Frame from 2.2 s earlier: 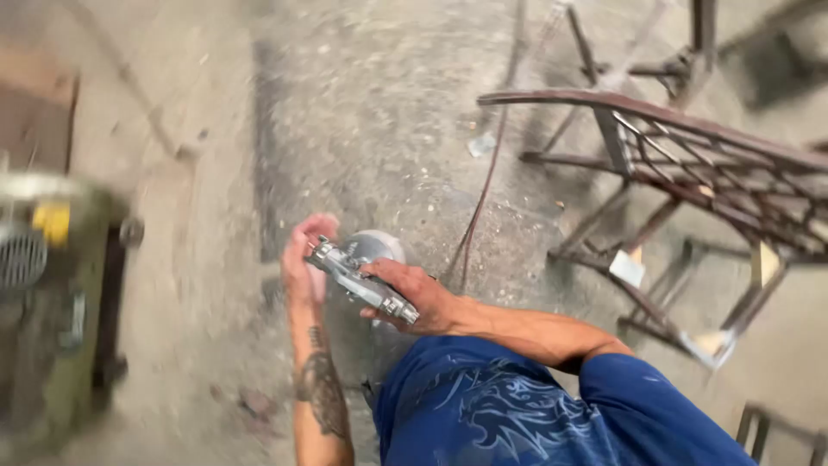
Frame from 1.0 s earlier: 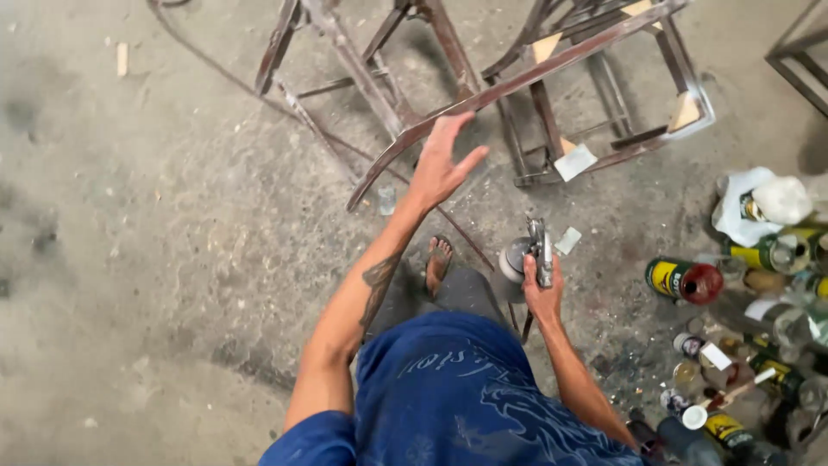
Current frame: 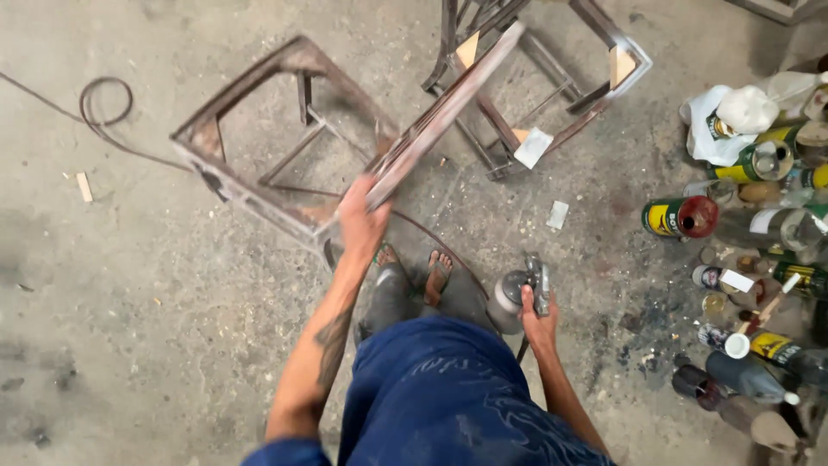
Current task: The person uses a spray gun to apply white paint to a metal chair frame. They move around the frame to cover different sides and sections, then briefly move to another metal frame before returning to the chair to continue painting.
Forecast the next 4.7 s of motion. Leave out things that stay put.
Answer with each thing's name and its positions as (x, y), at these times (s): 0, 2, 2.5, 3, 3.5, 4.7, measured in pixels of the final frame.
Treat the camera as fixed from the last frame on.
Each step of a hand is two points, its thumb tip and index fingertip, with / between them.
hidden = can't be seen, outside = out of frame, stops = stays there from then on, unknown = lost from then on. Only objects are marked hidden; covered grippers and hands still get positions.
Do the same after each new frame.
metal spray gun with paint cup: (523, 290) (527, 353) (554, 251) (603, 199) (594, 59) outside
brown lattice-back chair frame: (336, 149) (222, 264) stops
dark red air hose: (427, 233) (387, 267) (430, 257) (450, 234) (428, 139) (432, 33)
left hand: (384, 205)/(382, 189) outside (539, 306)/(546, 297) (596, 245)/(605, 238) (581, 159)/(592, 158) (363, 121)/(363, 130)
right hand: (526, 287)/(528, 292) (547, 344)/(531, 347) (575, 257)/(556, 260) (636, 192)/(611, 199) (619, 41)/(587, 69) outside

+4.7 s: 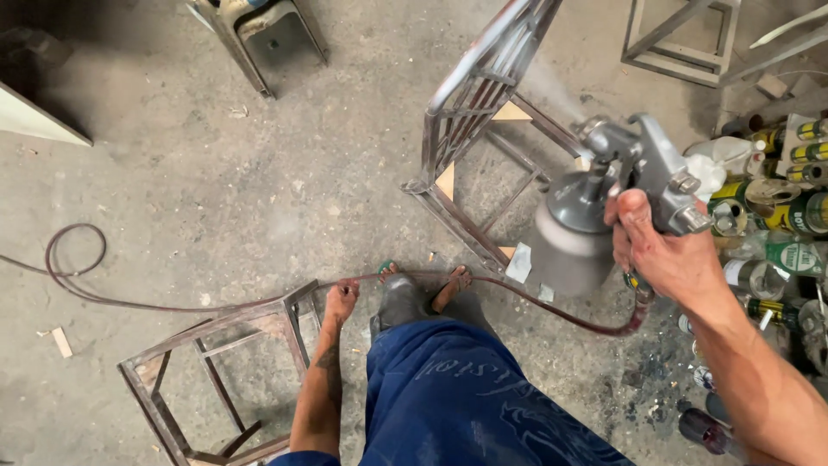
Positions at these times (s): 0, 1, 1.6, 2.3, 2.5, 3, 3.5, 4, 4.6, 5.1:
metal spray gun with paint cup: (605, 197) (549, 263) (526, 237) (552, 220) (563, 217) (592, 172) (551, 194) (582, 182) (595, 151) (594, 151)
dark red air hose: (433, 272) (407, 276) (411, 272) (429, 268) (429, 271) (436, 267) (433, 264) (438, 267) (434, 266) (447, 261)
left hand: (358, 278)/(359, 283) (353, 288)/(356, 293) (354, 292)/(356, 295) (354, 284)/(357, 289) (353, 284)/(355, 291) (354, 277)/(356, 288) (351, 278)/(353, 283) (349, 282)/(352, 288) (347, 282)/(350, 290) (365, 256)/(368, 263)
right hand: (626, 196)/(614, 201) (559, 278)/(542, 263) (532, 237)/(525, 257) (583, 204)/(557, 224) (593, 195)/(568, 218) (614, 138)/(599, 171) (558, 189)/(547, 204) (617, 162)/(588, 176) (631, 118)/(605, 151) (629, 133)/(598, 149)

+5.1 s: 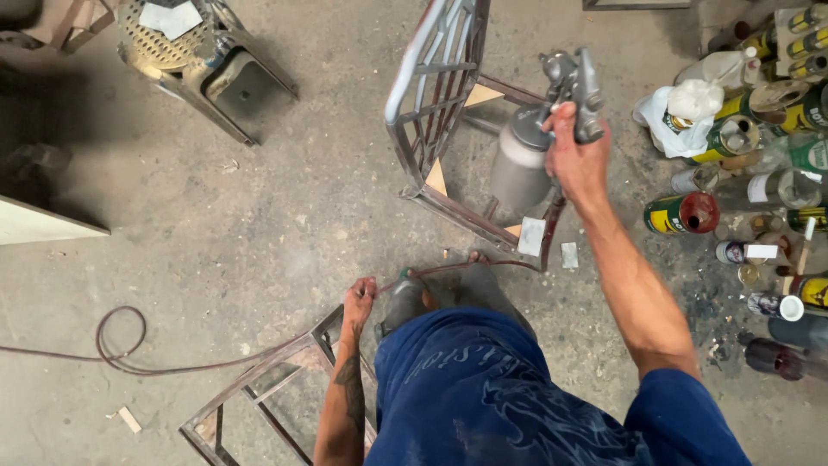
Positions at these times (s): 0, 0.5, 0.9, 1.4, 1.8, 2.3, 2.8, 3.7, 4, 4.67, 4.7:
metal spray gun with paint cup: (543, 127) (524, 108) (520, 85) (532, 112) (553, 94) (542, 143) (550, 144) (559, 135) (578, 120) (600, 91) (602, 88)
dark red air hose: (433, 269) (471, 252) (493, 241) (496, 236) (479, 241) (461, 249) (457, 252) (459, 251) (477, 233) (497, 211) (499, 207)
left hand: (371, 278)/(376, 283) (379, 319)/(384, 324) (404, 299)/(409, 303) (408, 312)/(410, 317) (412, 306)/(415, 308) (407, 314)/(410, 316) (410, 310)/(413, 313) (409, 309)/(414, 312) (411, 315)/(415, 318) (425, 308)/(428, 311) (425, 307)/(428, 310)
right hand: (570, 101)/(547, 124) (502, 119)/(515, 117) (502, 94)/(515, 95) (513, 102)/(522, 110) (555, 76)/(558, 91) (541, 115)/(542, 137) (559, 120)/(553, 136) (582, 99)/(564, 127) (614, 62)/(580, 114) (611, 33)/(591, 77) (611, 33)/(592, 76)

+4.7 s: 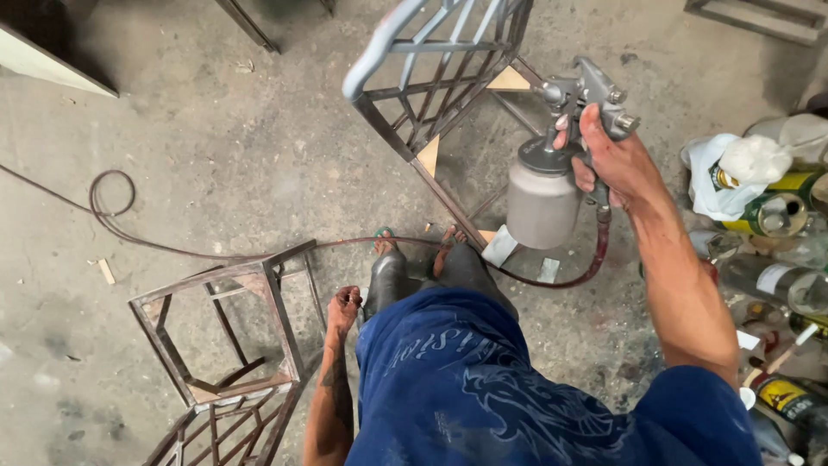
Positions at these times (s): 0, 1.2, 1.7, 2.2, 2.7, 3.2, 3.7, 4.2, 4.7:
metal spray gun with paint cup: (561, 153) (508, 192) (536, 173) (522, 202) (491, 226) (487, 236) (488, 247) (479, 313) (474, 329)
dark red air hose: (408, 239) (341, 244) (350, 239) (346, 242) (349, 239) (349, 247) (352, 270) (343, 308) (398, 279)
small flat gray scraper: hidden hidden hidden hidden (346, 325) (352, 324) (367, 340) hidden hidden
left hand: (356, 286)/(361, 288) (507, 263)/(495, 203) (342, 326)/(338, 324) (369, 276)/(366, 272) (355, 315)/(350, 313) (360, 311)/(359, 309) (373, 329)/(372, 324) (419, 354)/(424, 349) (478, 348)/(485, 346)
right hand: (589, 96)/(560, 133) (512, 206)/(496, 214) (554, 132)/(540, 161) (555, 177)/(534, 205) (488, 224)/(489, 222) (478, 230)/(488, 231) (494, 234)/(495, 239) (501, 290)/(487, 293) (483, 313)/(482, 317)

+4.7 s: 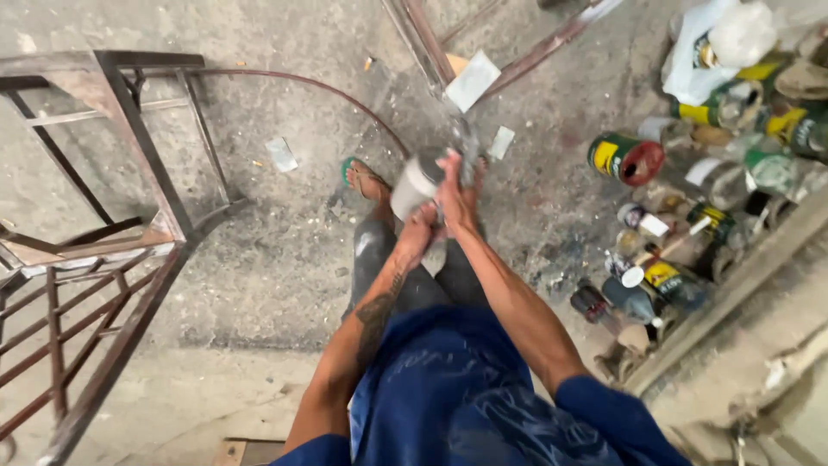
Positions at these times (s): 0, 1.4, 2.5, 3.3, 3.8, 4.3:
metal spray gun with paint cup: (433, 175) (643, 65) (683, 116) (676, 153) (664, 177) (595, 200)
dark red air hose: (330, 88) (449, 29) (486, 40) (489, 75) (455, 98) (429, 112)
small flat gray scraper: hidden (526, 123) (417, 230) (457, 229) (471, 231) (466, 246)
left hand: (434, 200)/(440, 202) (529, 108)/(521, 95) (413, 198)/(416, 197) (458, 208)/(454, 203) (472, 211)/(467, 206) (464, 226)/(463, 220)
right hand: (451, 151)/(445, 161) (672, 49)/(647, 63) (715, 85)/(692, 105) (688, 135)/(677, 148) (665, 171)/(659, 171) (590, 203)/(593, 195)

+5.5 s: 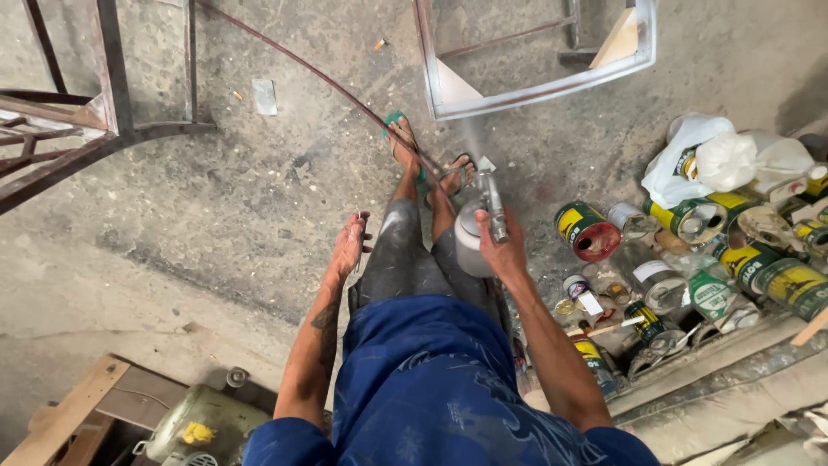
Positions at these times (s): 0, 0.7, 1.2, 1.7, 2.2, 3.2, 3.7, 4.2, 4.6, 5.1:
metal spray gun with paint cup: (481, 223) (483, 183) (483, 117) (479, 146) (477, 79) (438, 24) (473, 23) outside outside outside
dark red air hose: (330, 82) (306, 68) (291, 71) (283, 70) (307, 104) (318, 135) (323, 138) (373, 115) (375, 131) (414, 120)
small flat gray scraper: (358, 246) (355, 231) (414, 231) (497, 236) (426, 228) (367, 214) (371, 211) (425, 196) (459, 206) (474, 202)
left hand: (363, 216)/(370, 212) (357, 213)/(364, 209) (432, 208)/(437, 203) (493, 261)/(515, 231) (432, 238)/(448, 224) (377, 224)/(374, 200) (384, 221)/(381, 195) (441, 207)/(421, 172) (472, 216)/(454, 187) (494, 212)/(479, 175)
right hand: (479, 210)/(489, 204) (472, 163)/(478, 174) (492, 96)/(491, 113) (486, 124)/(484, 135) (490, 67)/(486, 66) (430, 2)/(444, 19) outside outside outside outside

